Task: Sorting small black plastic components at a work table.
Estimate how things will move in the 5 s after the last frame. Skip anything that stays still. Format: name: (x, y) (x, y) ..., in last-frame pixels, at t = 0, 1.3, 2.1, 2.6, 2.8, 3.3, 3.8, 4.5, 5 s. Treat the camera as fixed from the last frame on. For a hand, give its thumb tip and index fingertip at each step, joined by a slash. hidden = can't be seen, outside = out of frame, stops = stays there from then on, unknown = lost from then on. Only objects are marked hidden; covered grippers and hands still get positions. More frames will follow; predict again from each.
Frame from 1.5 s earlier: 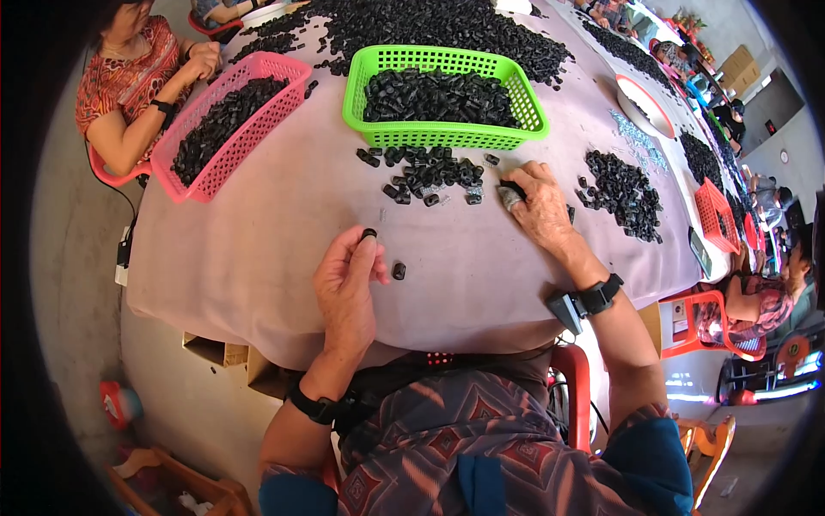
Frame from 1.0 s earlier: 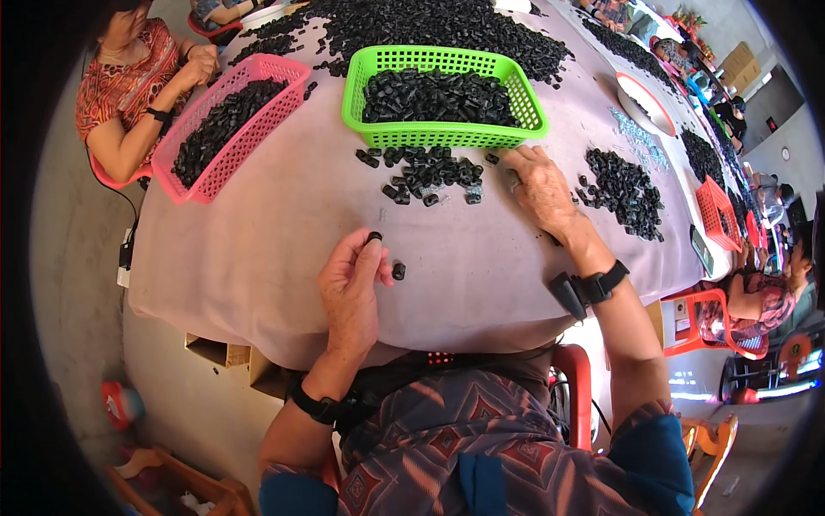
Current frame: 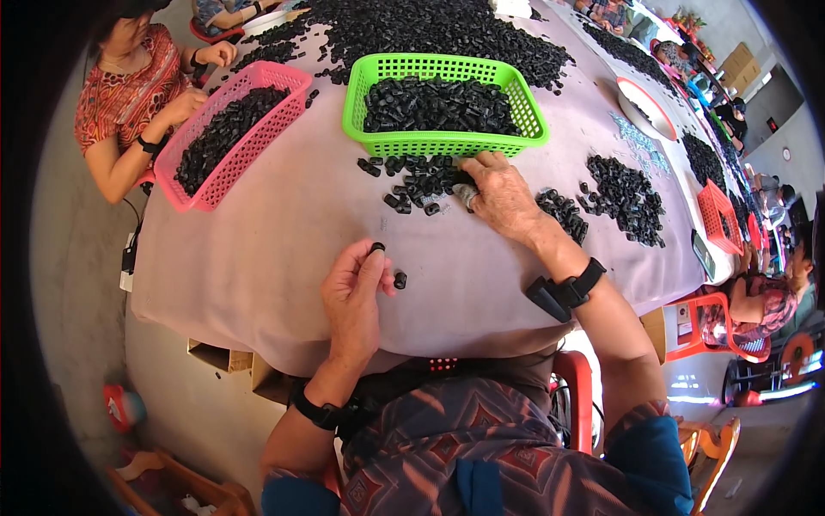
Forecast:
small black plastic clip: (378, 248) (385, 250) (420, 265) (433, 272) (429, 270) (433, 272) (433, 276) (434, 276) (442, 286)
left hand: (377, 256)/(380, 241) (385, 257)/(389, 244) (418, 274)/(425, 261) (430, 282)/(435, 268) (427, 280)/(432, 266) (433, 283)/(436, 268) (432, 286)/(434, 270) (426, 284)/(428, 270) (442, 297)/(446, 281)
right hand: (468, 188)/(462, 167) (507, 225)/(492, 207) (474, 218)/(469, 211) (449, 266)/(442, 262) (443, 276)/(437, 269) (462, 273)/(445, 263) (463, 278)/(448, 263) (452, 284)/(448, 271) (456, 285)/(456, 286)

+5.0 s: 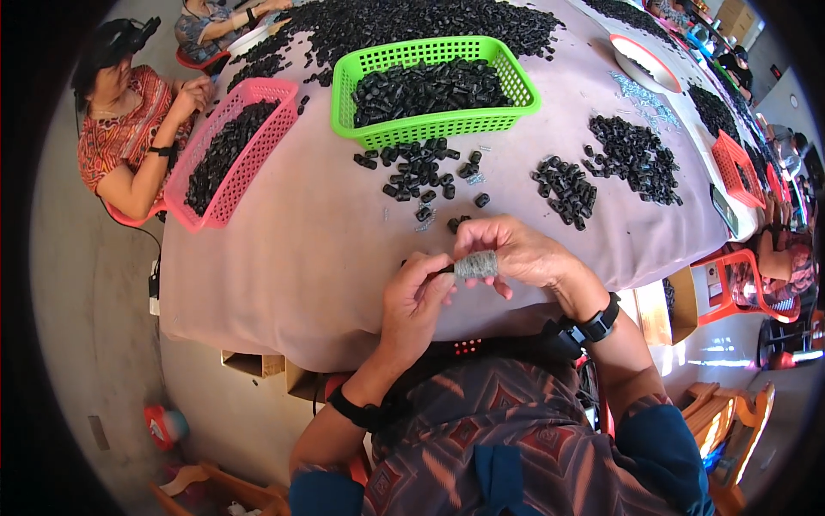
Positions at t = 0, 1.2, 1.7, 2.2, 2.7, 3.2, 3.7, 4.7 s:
small black plastic clip: hidden (405, 264) (433, 267) (431, 263) (428, 264) (427, 259) (382, 239) (424, 251)
left hand: (450, 280)/(453, 263) (406, 268)/(400, 257) (428, 274)/(426, 261) (433, 271)/(428, 262) (425, 263)/(422, 247) (426, 265)/(428, 251) (386, 244)/(388, 229) (427, 259)/(430, 247)
right hand: (460, 267)/(462, 267) (485, 61)/(491, 115) (451, 255)/(446, 248) (452, 266)/(440, 260) (450, 275)/(431, 262) (447, 263)/(444, 256) (439, 234)/(422, 229) (437, 241)/(427, 231)

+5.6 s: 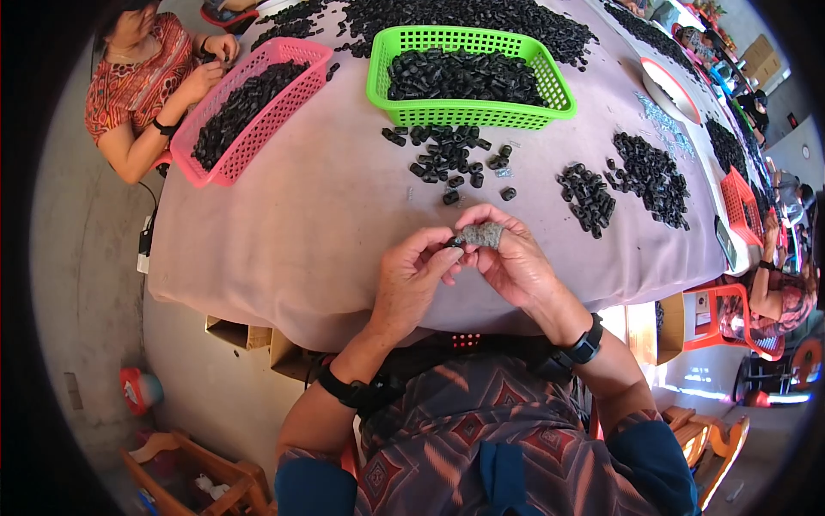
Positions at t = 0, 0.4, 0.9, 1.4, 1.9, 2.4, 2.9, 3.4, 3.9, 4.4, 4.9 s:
right hand: (472, 230)/(465, 224) (469, 236)/(462, 227) (471, 244)/(462, 230) (473, 238)/(467, 240) (481, 245)/(475, 259) (476, 244)/(467, 250) (467, 246)/(472, 240) (468, 238)/(471, 240) (496, 213)/(496, 208) (510, 199)/(509, 183) (506, 229)/(489, 203)

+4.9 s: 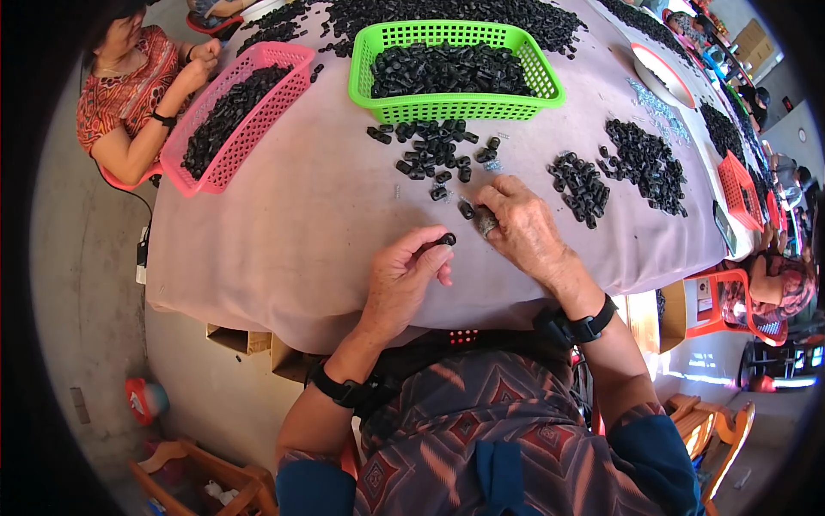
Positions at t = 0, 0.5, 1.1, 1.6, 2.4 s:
small black plastic clip: (446, 240) (448, 239) (452, 242) (452, 247) (450, 258)
left hand: (444, 249)/(451, 235) (446, 249)/(454, 237) (451, 254)/(454, 240) (446, 253)/(446, 239) (455, 270)/(461, 249)
right hand: (498, 223)/(479, 197) (482, 226)/(469, 214) (477, 243)/(466, 225) (476, 250)/(469, 236) (456, 256)/(430, 258)

